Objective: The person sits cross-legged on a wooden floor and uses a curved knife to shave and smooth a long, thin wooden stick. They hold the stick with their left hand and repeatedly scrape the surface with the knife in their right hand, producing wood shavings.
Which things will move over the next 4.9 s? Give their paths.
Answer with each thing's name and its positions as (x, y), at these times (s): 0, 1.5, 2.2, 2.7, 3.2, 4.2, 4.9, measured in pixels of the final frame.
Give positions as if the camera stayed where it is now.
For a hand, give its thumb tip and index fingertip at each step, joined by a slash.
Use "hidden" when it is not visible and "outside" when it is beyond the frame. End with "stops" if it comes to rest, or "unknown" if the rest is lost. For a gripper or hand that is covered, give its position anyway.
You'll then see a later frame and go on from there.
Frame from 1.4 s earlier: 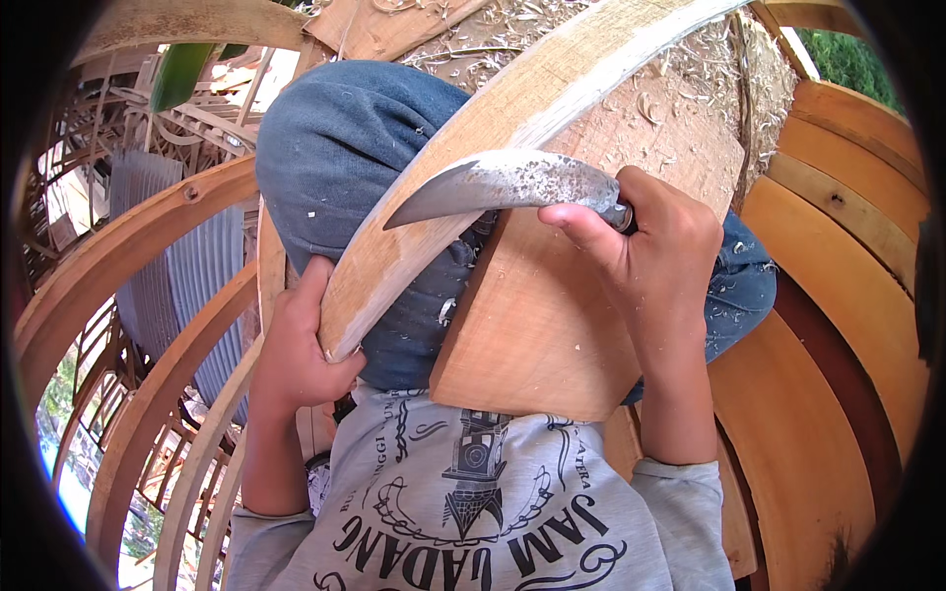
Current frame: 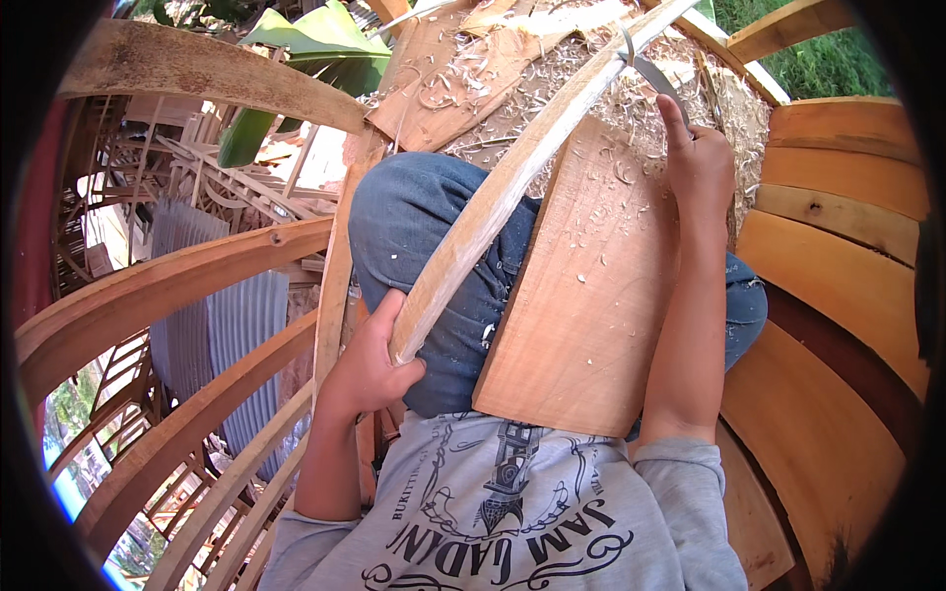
long wooden stick: (525, 160) (551, 100) (548, 96) (555, 94) (539, 95) (554, 75) (554, 91)
curved knife: (655, 78) (579, 119) (630, 66) (629, 60) (608, 84) (612, 92) (647, 62)
right hand: (652, 101)/(677, 151) (594, 136)/(623, 146) (640, 88)/(651, 127) (636, 87)/(646, 121) (617, 108)/(638, 141) (628, 117)/(647, 142) (660, 86)/(659, 115)

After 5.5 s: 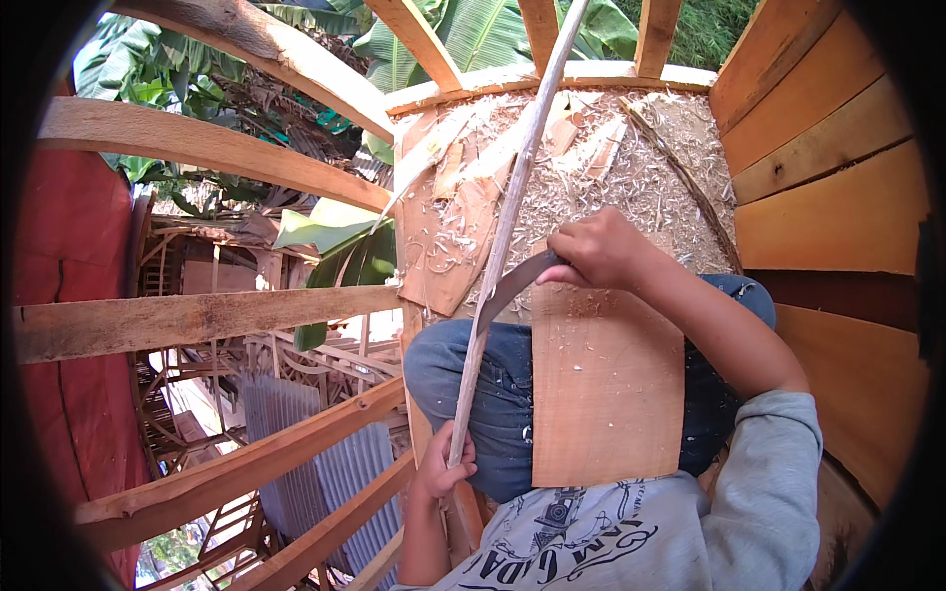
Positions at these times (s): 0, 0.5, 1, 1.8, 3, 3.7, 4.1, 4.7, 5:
long wooden stick: (507, 219) (517, 218) (522, 211) (527, 213) (548, 207) (536, 216) (547, 217) (524, 301) (529, 345)
curved knife: (525, 275) (541, 157) (560, 169) (528, 264) (548, 235) (529, 258) (530, 302) (601, 385) (576, 412)
left hand: (476, 469)/(468, 443) (478, 468)/(471, 442) (481, 466)/(476, 436) (487, 464)/(476, 435) (486, 464)/(475, 434) (478, 468)/(475, 436) (483, 467)/(477, 437) (492, 465)/(481, 434) (513, 500)/(516, 465)
right hand: (541, 275)/(572, 253) (557, 177)/(579, 198) (566, 200)/(589, 208) (552, 255)/(584, 252) (567, 242)/(593, 249) (568, 207)/(588, 227) (551, 308)/(582, 284) (587, 404)/(609, 395) (567, 435)/(595, 417)

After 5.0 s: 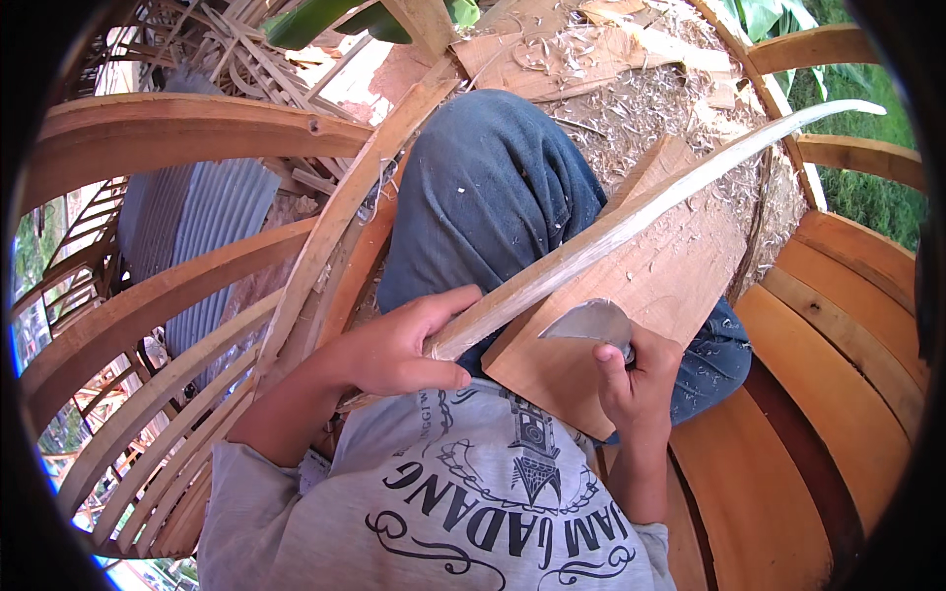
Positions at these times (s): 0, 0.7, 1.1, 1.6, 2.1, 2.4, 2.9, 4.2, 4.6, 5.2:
long wooden stick: (628, 219) (659, 267) (660, 290) (648, 293) (647, 282) (646, 283) (632, 283) (644, 299) stops
curved knife: (599, 324) (588, 384) (619, 363) (588, 377) (590, 363) (598, 350) (684, 315) (585, 404) (726, 300) (607, 392)
left hand: (465, 385)/(485, 336) (542, 419)/(561, 327) (562, 446)/(571, 352) (550, 448)/(561, 366) (538, 446)/(556, 365) (542, 450)/(556, 367) (526, 452)/(539, 364) (547, 441)/(552, 348) (534, 445)/(535, 347) (538, 436)/(545, 341)
right hand: (580, 345)/(604, 342) (577, 406)/(597, 404) (613, 382)/(631, 401) (586, 395)/(616, 409) (586, 384)/(626, 398) (593, 371)/(633, 393) (681, 338)/(672, 378) (570, 419)/(638, 416) (720, 320)/(711, 372) (591, 407)/(660, 415)

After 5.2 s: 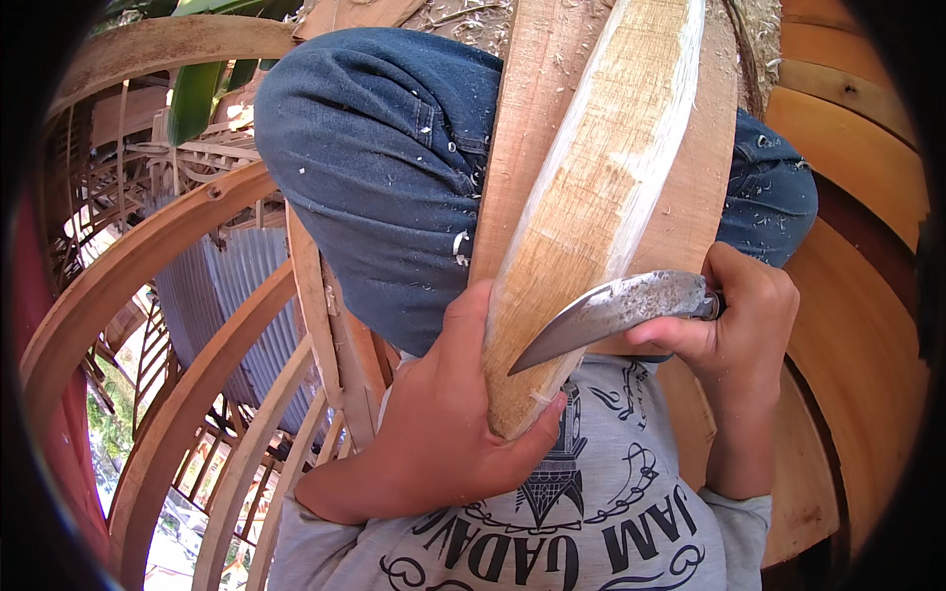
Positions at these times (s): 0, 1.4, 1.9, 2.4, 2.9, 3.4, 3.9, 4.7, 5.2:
long wooden stick: (613, 155) (571, 141) (591, 139) (572, 122) (564, 118) (498, 46) (555, 77) outside outside
curved knife: (628, 304) (586, 251) (757, 57) (549, 210) (753, 61) outside (732, 11) (775, 107) (466, 121)
left hand: (546, 401)/(500, 277) (551, 400)/(513, 288) (534, 414)/(507, 298) (510, 406)/(537, 305) (491, 413)/(515, 301) (371, 449)/(429, 317) (411, 446)/(510, 335) (341, 386)/(378, 293) (412, 261)/(441, 173)
right hand: (609, 338)/(718, 308) (594, 272)/(693, 268) (754, 99)/(773, 170) (613, 264)/(644, 265) (743, 96)/(735, 121) (714, 11)/(703, 33) (716, 45)/(724, 78) (743, 147)/(725, 160) (507, 162)/(590, 172)

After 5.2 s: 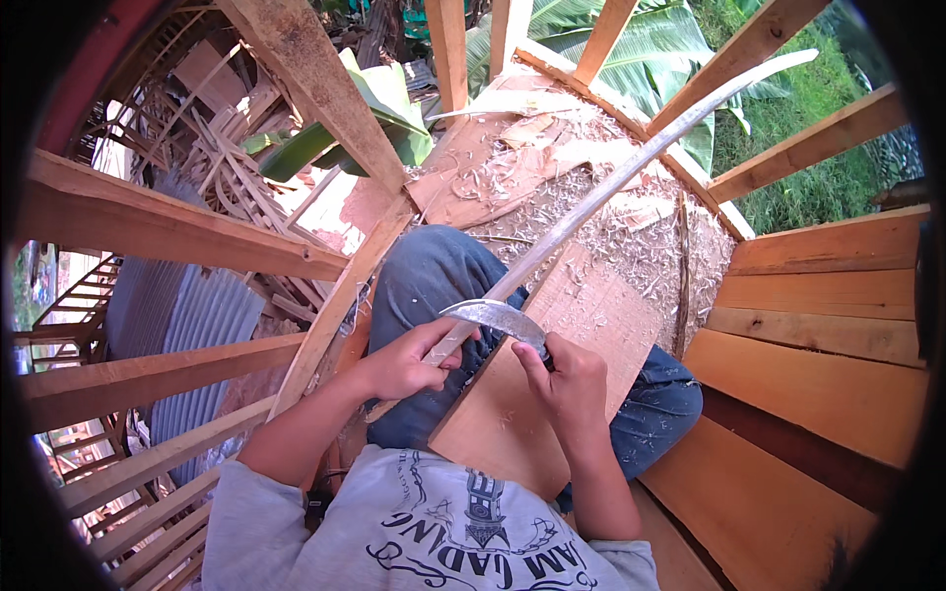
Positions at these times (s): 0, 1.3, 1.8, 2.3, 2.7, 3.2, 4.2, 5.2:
long wooden stick: (584, 211) (586, 235) (597, 235) (593, 230) (604, 235) (597, 228) (630, 227) (595, 202)
curved knife: (506, 319) (596, 269) (582, 312) (607, 260) (709, 235) (621, 226) (753, 213) (667, 171)
left hand: (443, 378)/(476, 339) (455, 383)/(481, 325) (451, 386)/(479, 332) (455, 385)/(476, 326) (455, 387)/(475, 329) (454, 386)/(475, 328) (454, 393)/(475, 336) (433, 388)/(467, 342)
right hand: (518, 347)/(553, 364) (588, 277)/(634, 300) (588, 317)/(617, 342) (588, 275)/(634, 296) (691, 252)/(691, 296) (618, 240)/(645, 268) (744, 226)/(733, 270) (674, 178)/(687, 219)

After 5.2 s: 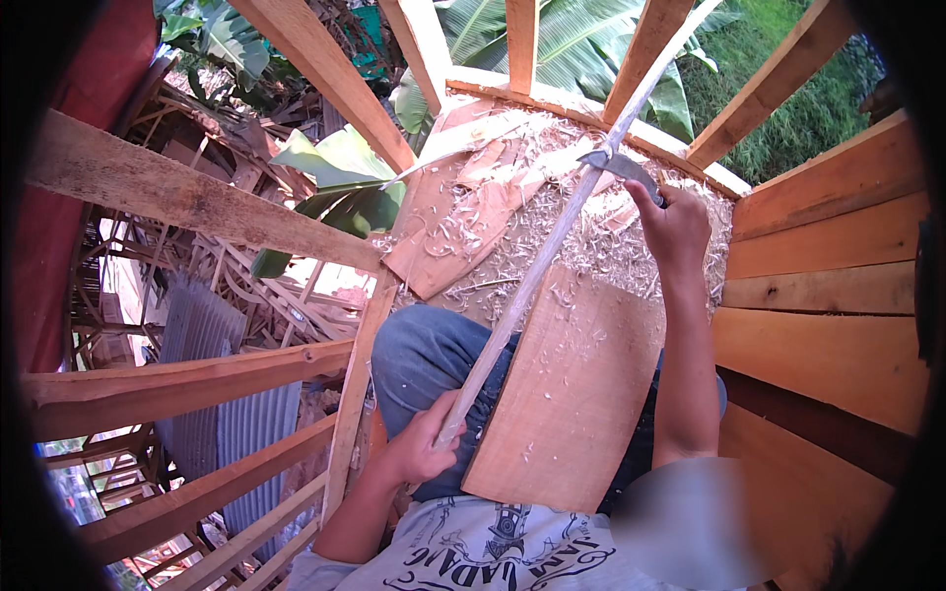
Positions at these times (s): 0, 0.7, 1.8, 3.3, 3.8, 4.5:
long wooden stick: (562, 229) (579, 241) (596, 225) (605, 229) (594, 215) (387, 406)
curved knife: (628, 170) (613, 225) (580, 278) (585, 296) (700, 256) (690, 259)
left hand: (448, 453)/(471, 404) (460, 457)/(465, 400) (455, 460)/(462, 405) (454, 458)/(461, 405) (422, 472)/(457, 429) (261, 516)/(228, 479)
right hand: (635, 178)/(666, 213) (612, 248)/(655, 270) (622, 263)/(644, 276) (640, 270)/(648, 289) (694, 275)/(674, 309) (676, 283)/(677, 305)

